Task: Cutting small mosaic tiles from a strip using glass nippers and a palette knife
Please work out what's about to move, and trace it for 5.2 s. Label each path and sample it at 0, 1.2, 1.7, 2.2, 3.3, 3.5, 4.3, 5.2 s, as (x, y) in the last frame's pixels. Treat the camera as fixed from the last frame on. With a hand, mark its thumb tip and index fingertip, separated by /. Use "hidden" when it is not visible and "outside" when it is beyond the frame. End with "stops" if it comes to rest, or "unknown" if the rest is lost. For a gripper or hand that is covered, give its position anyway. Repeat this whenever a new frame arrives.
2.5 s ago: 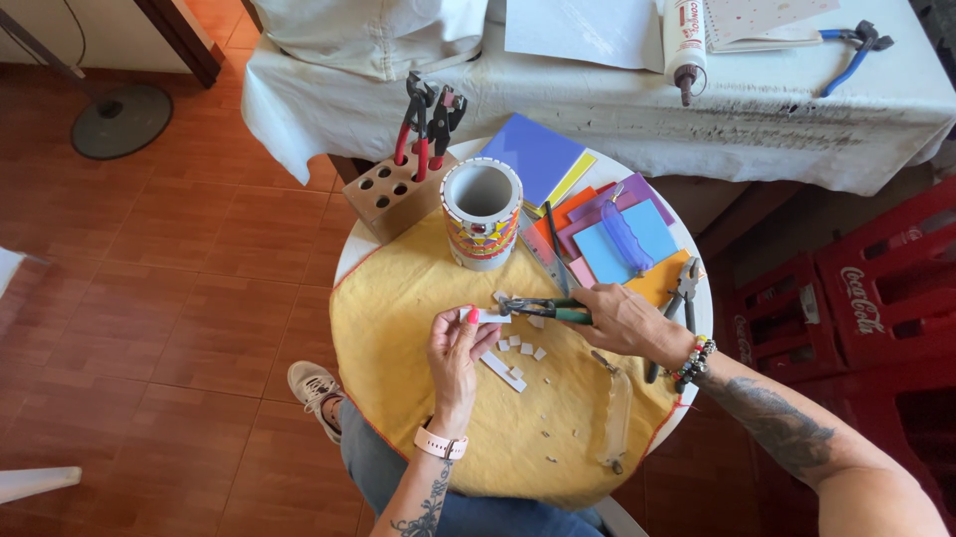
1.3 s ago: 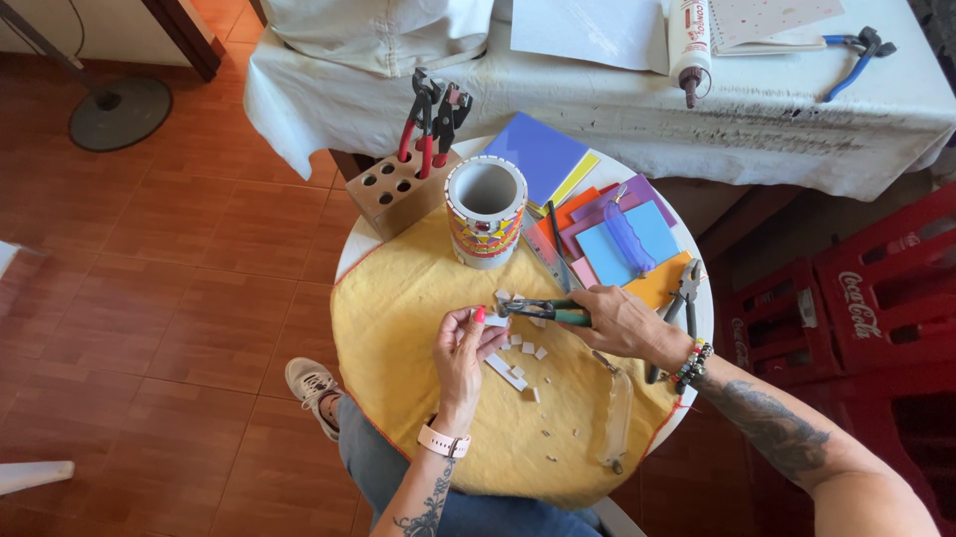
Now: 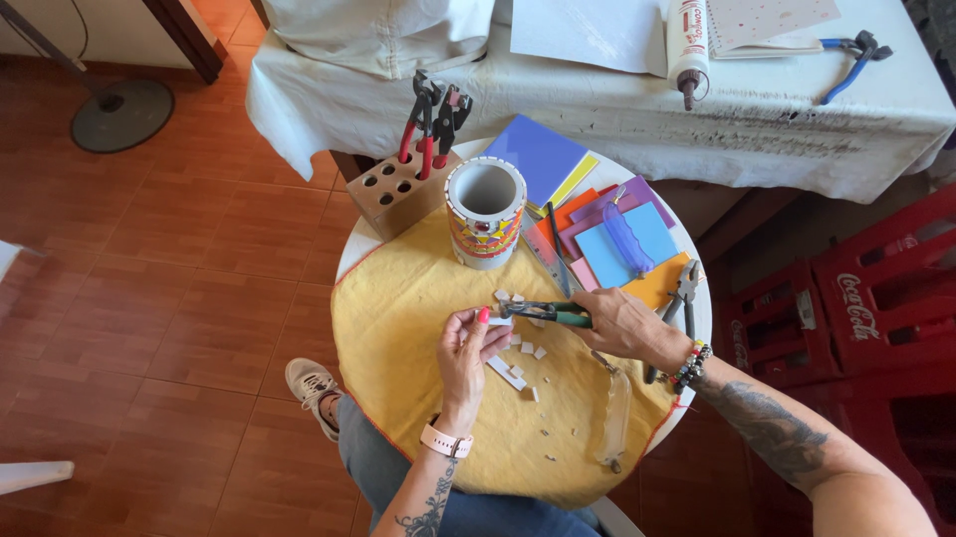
green-handled tile nippers: (550, 312) (548, 303) (547, 306) (554, 307) (546, 389) (553, 365) (653, 365) (661, 373)
long white tile strip: (505, 371) (505, 371) (505, 371) (505, 371) (505, 371) (505, 371) (486, 403) (462, 372)
left hand: (482, 309)/(486, 309) (482, 310)/(489, 311) (481, 310)/(488, 309) (463, 305)/(497, 292) (471, 378)/(483, 365) (466, 376)/(482, 362) (485, 387)/(487, 374) (536, 372)/(534, 366)
right hand: (569, 329)/(574, 316) (567, 321)/(571, 302) (567, 325)/(571, 306) (575, 321)/(584, 308) (525, 421)/(513, 426) (527, 398)/(519, 396) (612, 402)/(602, 388) (619, 406)/(608, 394)

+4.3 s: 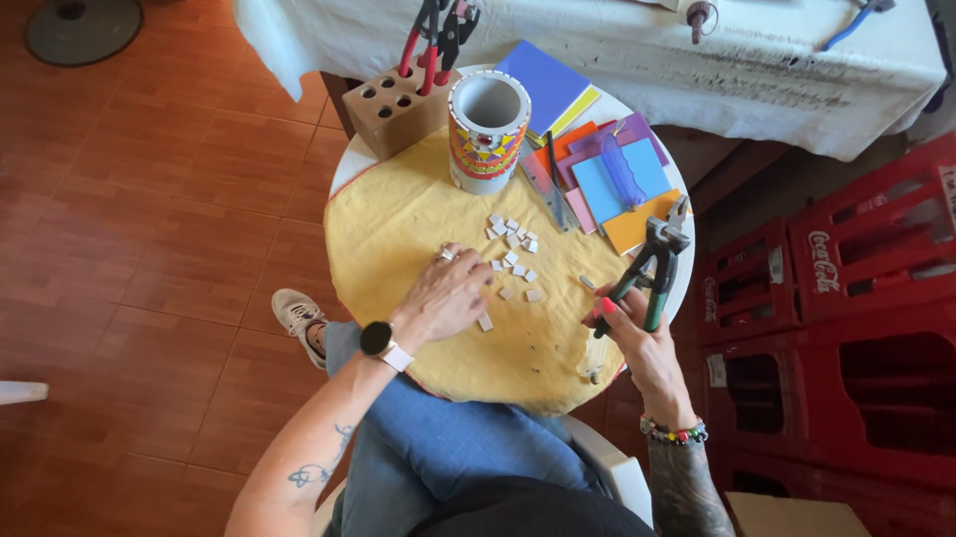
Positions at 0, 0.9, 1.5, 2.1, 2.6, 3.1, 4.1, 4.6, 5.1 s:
green-handled tile nippers: (647, 272) (653, 281) (605, 281) (564, 288) (570, 316) (559, 333) (570, 316) (568, 309) (582, 301)
long white tile strip: (481, 315) (464, 274) (464, 274) (468, 267) (436, 314) (440, 318) (464, 304) (459, 297) (479, 277)
left hand: (481, 298)/(485, 285) (531, 286)/(530, 281) (479, 299)/(442, 278) (468, 285)/(458, 273) (444, 310)/(443, 310) (450, 318)/(449, 313) (474, 301)/(471, 302) (474, 294)/(469, 292) (485, 287)/(489, 294)
right hand: (606, 304)/(596, 295) (611, 310)/(601, 302) (569, 315)/(559, 306) (530, 322)/(528, 321) (583, 340)/(584, 324) (580, 349)/(576, 324) (594, 329)/(599, 314) (593, 317)/(607, 309) (606, 319)/(612, 301)

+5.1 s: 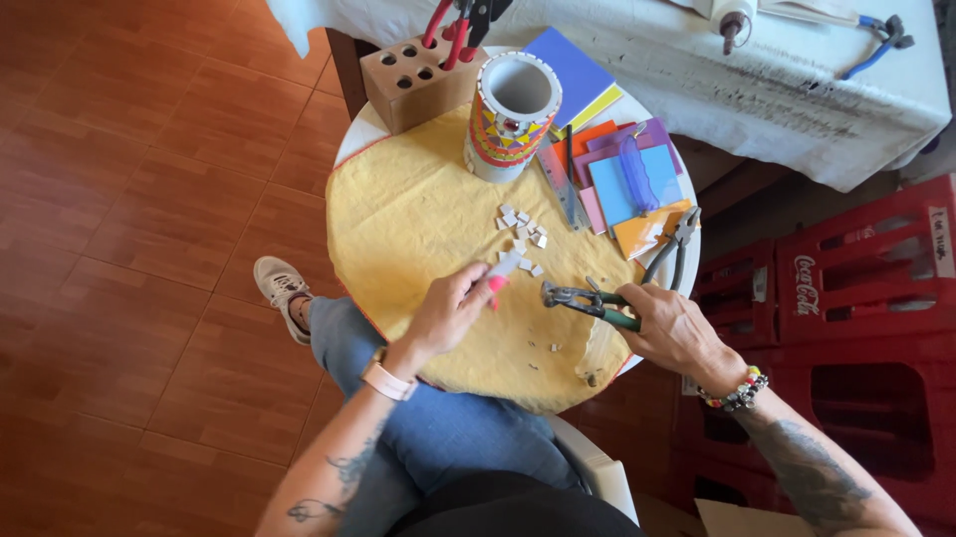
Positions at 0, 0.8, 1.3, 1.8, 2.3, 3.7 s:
green-handled tile nippers: (592, 303) (571, 318) (571, 317) (573, 315) (575, 312) (590, 149)
long white tile strip: (500, 268) (493, 314) (495, 314) (517, 314) hidden (393, 237)
left hand: (500, 279)/(500, 286) (494, 323)/(506, 316) (497, 321)/(505, 315) (515, 318)/(514, 330) (519, 317)/(517, 328) (459, 234)/(444, 217)
right hand: (614, 324)/(622, 306) (592, 333)/(593, 311) (590, 326)/(598, 318) (599, 325)/(611, 312) (604, 318)/(617, 304) (582, 179)/(630, 143)

